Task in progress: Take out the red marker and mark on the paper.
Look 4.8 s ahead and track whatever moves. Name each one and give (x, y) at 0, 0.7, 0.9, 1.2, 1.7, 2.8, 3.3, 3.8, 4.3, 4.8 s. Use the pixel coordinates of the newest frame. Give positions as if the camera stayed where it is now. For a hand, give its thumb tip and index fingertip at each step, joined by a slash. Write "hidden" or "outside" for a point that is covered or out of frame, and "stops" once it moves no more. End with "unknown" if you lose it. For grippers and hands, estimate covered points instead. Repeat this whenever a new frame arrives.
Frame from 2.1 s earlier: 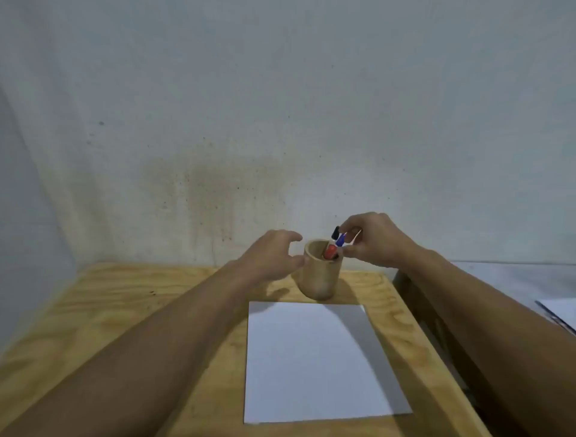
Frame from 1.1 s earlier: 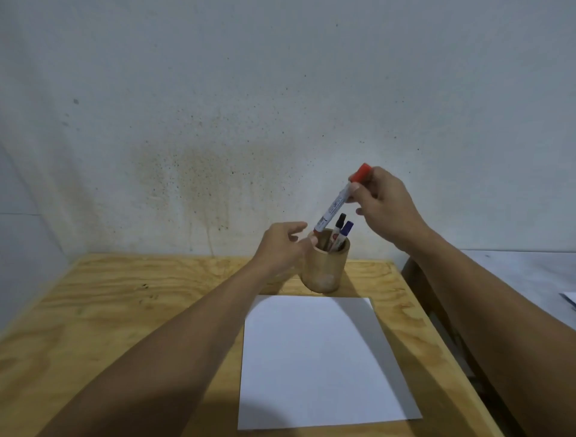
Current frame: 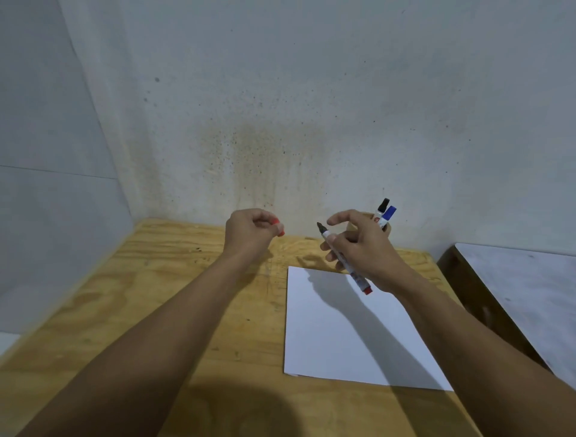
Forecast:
red marker: (346, 259) (341, 230) (327, 246) (325, 249) (321, 256) (334, 245) (342, 233) (368, 222) (426, 201) (384, 193)
red marker cap: (278, 226) (264, 250) (260, 257) (260, 257) (260, 257) (260, 257) (279, 244) (322, 227) (380, 222) hidden
left hand: (281, 225)/(280, 225) (281, 267)/(275, 256) (297, 296)/(290, 280) (300, 293)/(294, 275) (295, 295)/(290, 277) (293, 290)/(287, 275) (273, 243)/(275, 236) (312, 230)/(315, 227) (373, 228)/(361, 229) (344, 247)/(357, 229)
right hand: (329, 233)/(326, 230) (312, 237)/(311, 245) (300, 257)/(305, 254) (301, 261)/(307, 258) (297, 265)/(302, 264) (307, 251)/(314, 248) (324, 232)/(330, 233) (347, 219)/(350, 222) (382, 211)/(373, 220) (406, 196)/(408, 195)

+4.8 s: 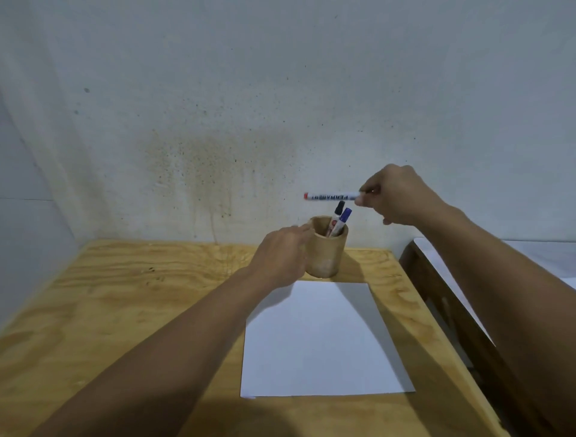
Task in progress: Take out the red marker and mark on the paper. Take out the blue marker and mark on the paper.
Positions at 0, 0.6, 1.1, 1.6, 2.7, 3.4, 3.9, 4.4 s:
red marker: (334, 196) (334, 203) (319, 222) (327, 223) stops
blue marker: (338, 227) (338, 227) (338, 227) (341, 222) (314, 251) (291, 242) (286, 261) (285, 264)
red marker cap: hidden hidden (321, 208) (334, 209) stops
blue marker cap: (346, 214) (346, 214) (347, 211) (348, 208) (247, 230) (222, 278) (220, 272) (220, 272)
left hand: (301, 254)/(313, 234) (293, 253)/(315, 232) (295, 252)/(315, 224) (295, 257)/(315, 226) (248, 220)/(245, 218) (232, 288)/(225, 272) (253, 308)/(249, 293) (250, 307)/(250, 294)
right hand: (357, 197)/(360, 197) (361, 185)/(353, 191) (321, 200)/(328, 195) (339, 214)/(347, 215) (302, 234)/(301, 235) (271, 250)/(267, 256) (263, 280)/(265, 276) (262, 280)/(266, 278)

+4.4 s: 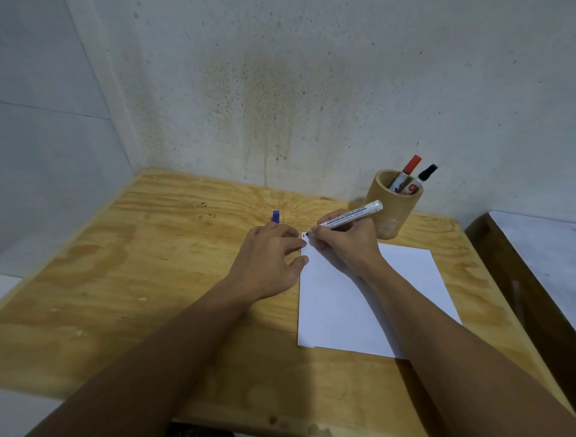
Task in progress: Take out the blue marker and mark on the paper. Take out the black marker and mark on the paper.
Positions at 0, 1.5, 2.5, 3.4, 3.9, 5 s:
blue marker: (347, 217) (378, 193) (462, 165) (423, 179) (415, 185) (415, 185)
blue marker cap: (275, 216) (277, 214) (399, 180) (442, 159) (431, 174) (431, 174)
left hand: (305, 256)/(303, 243) (274, 219)/(280, 208) (387, 185)/(380, 178) (365, 208)/(389, 181) (358, 210)/(388, 182) (346, 208)/(385, 179)
right hand: (318, 231)/(322, 229) (357, 193)/(355, 193) (425, 164)/(420, 174) (409, 175)/(432, 166) (417, 159)/(417, 173) (419, 173)/(423, 182)

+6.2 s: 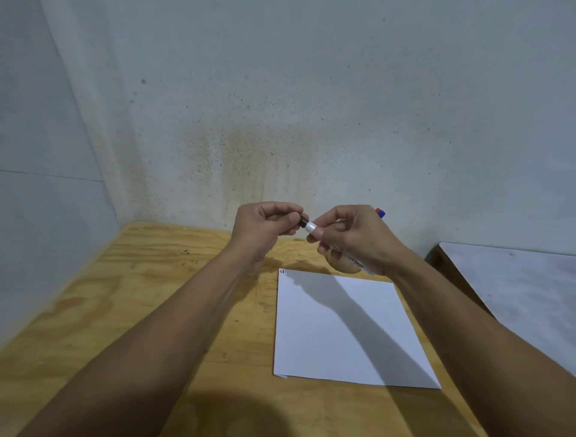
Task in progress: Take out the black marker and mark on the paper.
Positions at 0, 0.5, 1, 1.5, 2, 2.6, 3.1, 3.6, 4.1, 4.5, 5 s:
black marker: (337, 247) (332, 253) (344, 219) (322, 249) (320, 256) (318, 258) (319, 259) (321, 258) (328, 255) (342, 236) (355, 214)
black marker cap: (302, 222) (257, 243) (247, 262) (241, 256) (241, 256) (241, 256) (241, 256) (241, 256) (241, 256) (262, 248) (294, 236)
left hand: (297, 218)/(300, 212) (256, 234)/(259, 234) (256, 269)/(248, 247) (287, 296)/(282, 276) (285, 297)/(282, 279) (283, 293)/(280, 279) (283, 293)/(280, 279) (283, 293)/(281, 279) (284, 294)/(280, 280) (244, 261)/(254, 255) (295, 249)/(290, 230)
right hand: (313, 231)/(315, 232) (321, 233)/(309, 233) (319, 229)/(312, 223) (298, 262)/(301, 262) (298, 269)/(298, 267) (296, 268)/(296, 268) (295, 271)/(296, 270) (296, 269)/(297, 268) (303, 260)/(302, 262) (314, 233)/(319, 237) (336, 212)/(340, 219)

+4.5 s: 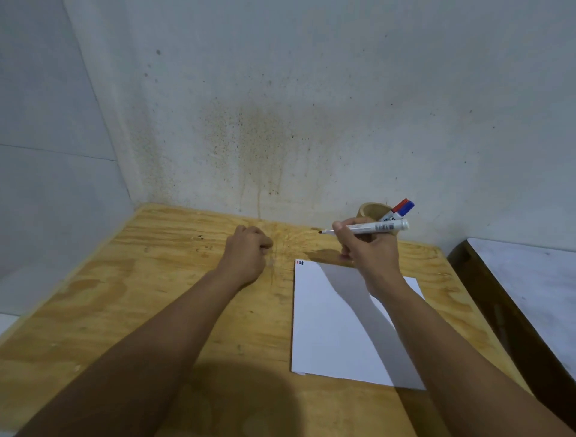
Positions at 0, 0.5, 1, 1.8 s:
black marker: (366, 228) (385, 206) (416, 204) (437, 166)
black marker cap: (280, 237) (316, 226) (363, 229) hidden
left hand: (259, 250)/(270, 244) (316, 241)/(311, 220) (358, 240)/(356, 196) (361, 230)/(369, 205)
right hand: (336, 224)/(340, 228) (364, 203)/(368, 210) (387, 207)/(385, 217) (457, 179)/(445, 190)

